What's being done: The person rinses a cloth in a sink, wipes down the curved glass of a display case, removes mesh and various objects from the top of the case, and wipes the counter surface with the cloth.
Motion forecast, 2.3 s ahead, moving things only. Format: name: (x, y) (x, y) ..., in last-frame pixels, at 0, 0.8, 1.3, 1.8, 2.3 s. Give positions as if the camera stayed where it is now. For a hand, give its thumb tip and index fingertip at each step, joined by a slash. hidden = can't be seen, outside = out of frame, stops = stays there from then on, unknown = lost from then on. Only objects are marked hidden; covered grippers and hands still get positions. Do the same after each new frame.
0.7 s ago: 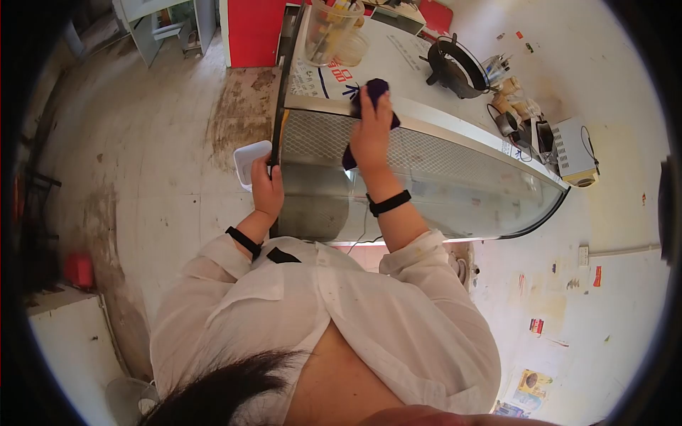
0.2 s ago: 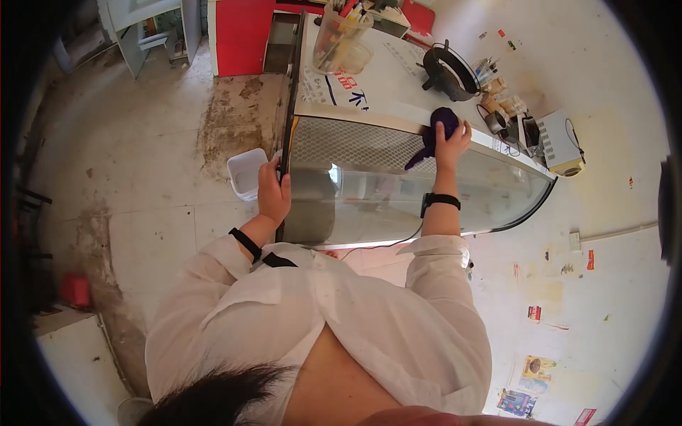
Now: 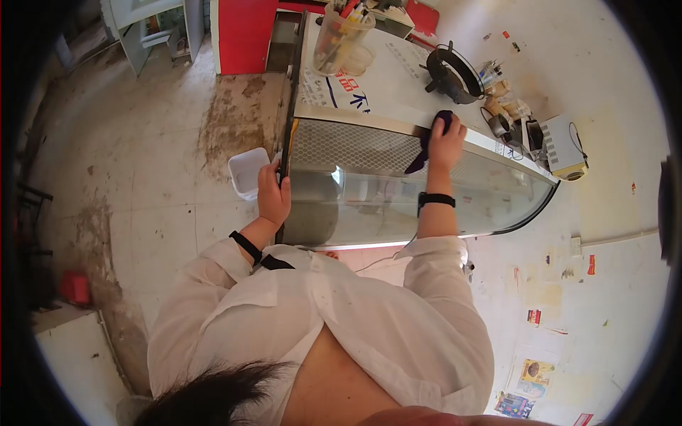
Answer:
dark purple cloth: (435, 132) (467, 157) (313, 96) (313, 113) (303, 137)
right hand: (437, 116)/(453, 112) (481, 135)/(486, 142) (310, 100)/(322, 86) (312, 101)/(323, 86) (302, 136)/(299, 118)

